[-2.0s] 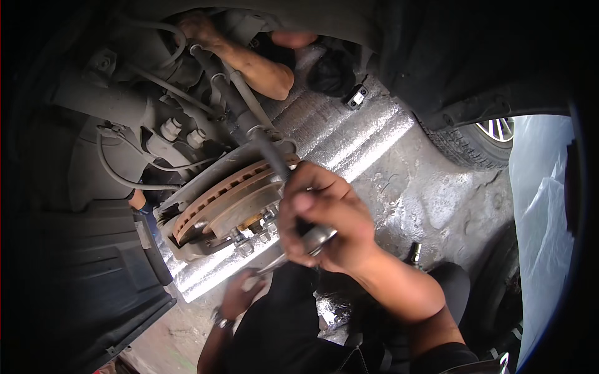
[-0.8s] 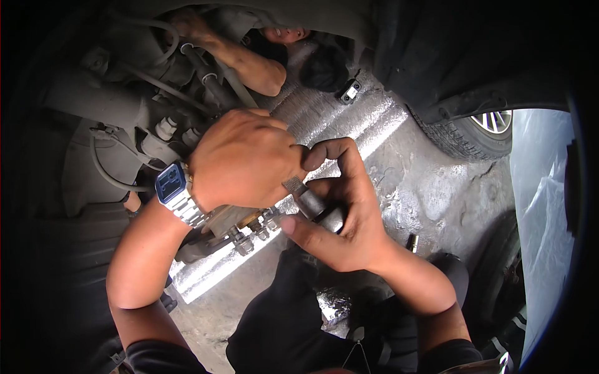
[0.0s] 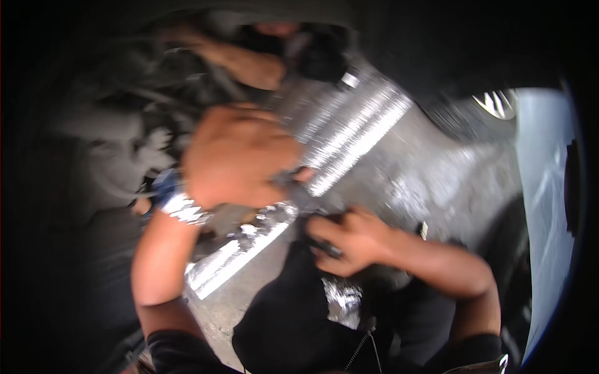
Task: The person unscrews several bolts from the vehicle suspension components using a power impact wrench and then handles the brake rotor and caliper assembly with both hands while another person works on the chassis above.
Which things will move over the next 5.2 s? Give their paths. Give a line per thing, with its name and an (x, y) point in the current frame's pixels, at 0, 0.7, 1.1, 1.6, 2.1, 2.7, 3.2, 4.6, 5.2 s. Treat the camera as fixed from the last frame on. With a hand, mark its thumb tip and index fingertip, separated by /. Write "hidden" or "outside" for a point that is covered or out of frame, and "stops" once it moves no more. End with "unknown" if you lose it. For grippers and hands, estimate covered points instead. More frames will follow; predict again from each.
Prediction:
chrome ratchet wrench: (329, 249) (363, 146) stops
long dark socket extension bar: (245, 131) (251, 168) (264, 165) (237, 167) (228, 161) (233, 154) (237, 160) (236, 146) (231, 136)
teal cordless impact wrench: hidden hidden (447, 255) (440, 252) (468, 211) (443, 221) (440, 221) (440, 225) (379, 270)
short chrome socket: (423, 230) (423, 230) (423, 230) (421, 227) (443, 186) (425, 191) (424, 193) (411, 169) (411, 169)
left hand: (287, 173)/(277, 160) (287, 226)/(234, 157) (305, 223)/(248, 154) (280, 232)/(229, 166) (276, 239)/(232, 170) (275, 221)/(225, 158) (278, 224)/(232, 164) (283, 172)/(250, 158) (282, 147)/(256, 158)
right hand: (323, 255)/(316, 231) (376, 195)/(371, 179) (430, 267)/(433, 255) (431, 255)/(437, 243) (459, 220)/(459, 213) (442, 227)/(440, 209) (418, 205)/(429, 204) (431, 230)/(433, 206) (340, 263)/(328, 247)

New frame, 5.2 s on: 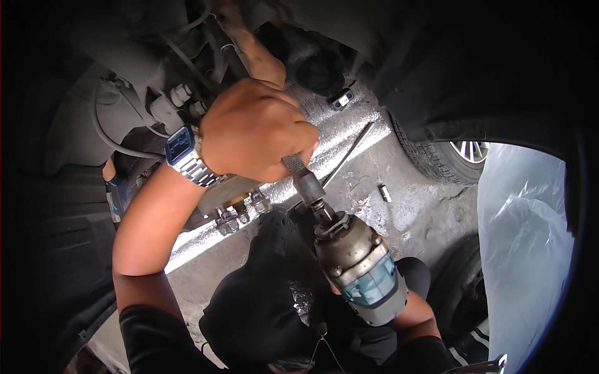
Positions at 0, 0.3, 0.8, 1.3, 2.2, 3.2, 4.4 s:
teal cordless impact wrench: (358, 266) (354, 261) (357, 249) (336, 259) (329, 266) (337, 269) (334, 271)
left hand: (303, 141)/(281, 143) (300, 145)/(282, 147) (272, 154)/(281, 153) (285, 150)/(281, 151) (289, 132)/(276, 135) (298, 131)/(283, 133) (301, 132)/(284, 135)
right hand: (321, 257)/(316, 240) (315, 259)/(317, 233) (369, 226)/(364, 195) (304, 247)/(316, 222) (311, 242)/(317, 220) (312, 247)/(319, 230) (303, 249)/(312, 231)

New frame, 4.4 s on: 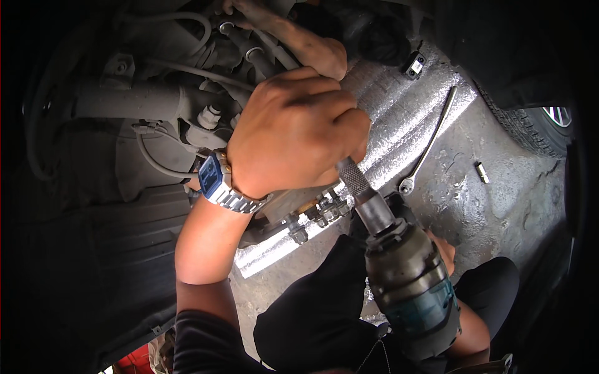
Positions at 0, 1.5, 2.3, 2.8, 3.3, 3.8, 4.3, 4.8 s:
long dark socket extension bar: (305, 118) (310, 122) (319, 120) (313, 119) stops
teal cordless impact wrench: (412, 285) (413, 291) (425, 285) (422, 287) (420, 289) (419, 290) (420, 294) (427, 292)
left hand: (353, 124)/(327, 135) (346, 143)/(344, 142) (356, 139)/(348, 138) (352, 145)/(347, 142) (355, 144)/(338, 142) (354, 142)/(335, 143) stops
right hand: (380, 259)/(392, 236) (382, 271)/(391, 243) (390, 264)/(387, 244) (374, 272)/(388, 244) (380, 270)/(391, 248) (376, 270)/(387, 248) (382, 267)/(387, 247) (380, 275)/(394, 247)

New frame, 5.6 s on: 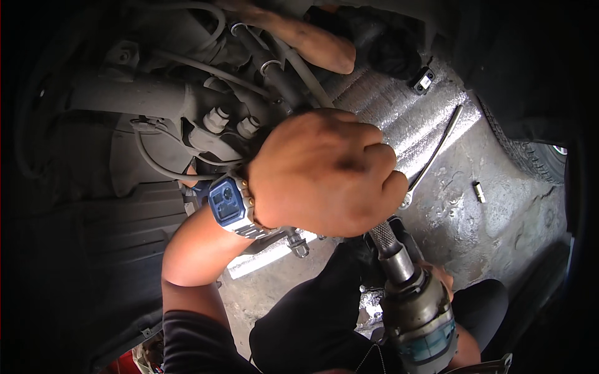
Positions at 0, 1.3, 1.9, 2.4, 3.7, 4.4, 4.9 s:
long dark socket extension bar: (323, 142) (346, 149) (383, 168) (408, 178) (372, 174) stops
teal cordless impact wrench: (419, 318) (439, 336) (420, 348) (418, 323) (473, 232) (478, 227) (478, 227)
left hand: (373, 179)/(361, 181) (404, 237)/(398, 240) (413, 276)/(411, 270) (435, 246)/(426, 243) (376, 192)/(384, 186) (356, 281)/(358, 277) (259, 194)/(222, 168)
right hand: (380, 282)/(395, 265) (410, 307)/(426, 295) (397, 321)/(415, 311) (405, 308)/(416, 291) (470, 236)/(466, 222) (480, 239)/(478, 216) (472, 217)/(476, 208)

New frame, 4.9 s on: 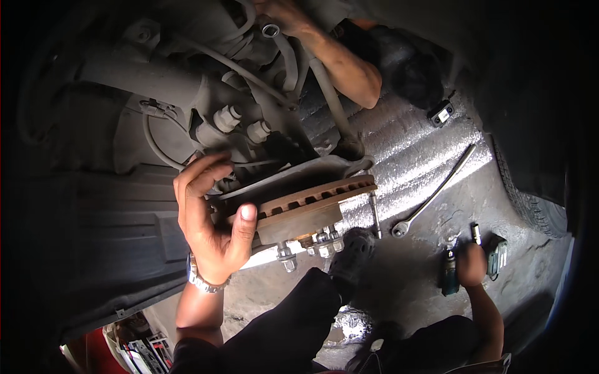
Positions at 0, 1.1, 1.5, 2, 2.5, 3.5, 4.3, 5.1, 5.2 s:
left hand: (255, 202)/(223, 169) (265, 206)/(232, 173) (265, 204)/(232, 171) (265, 206)/(233, 172) (265, 206)/(234, 172) (270, 218)/(237, 178) (261, 226)/(229, 183) stops

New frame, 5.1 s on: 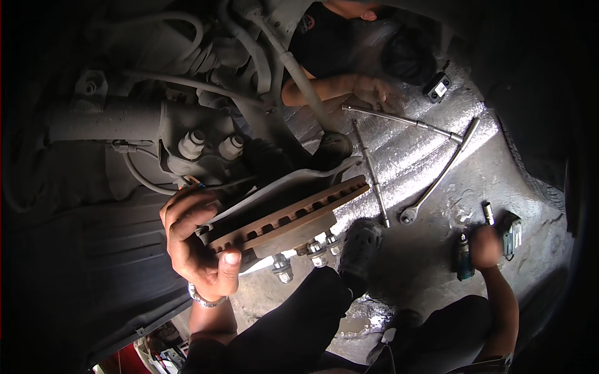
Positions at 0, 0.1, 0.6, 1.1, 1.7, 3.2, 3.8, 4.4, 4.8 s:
left hand: (241, 246)/(209, 207) (241, 246)/(208, 207) (228, 268)/(205, 216) (249, 313)/(211, 238) (260, 293)/(236, 243) (236, 215)/(220, 184) (234, 217)/(211, 186) (231, 188)/(226, 172) (252, 201)/(238, 174)

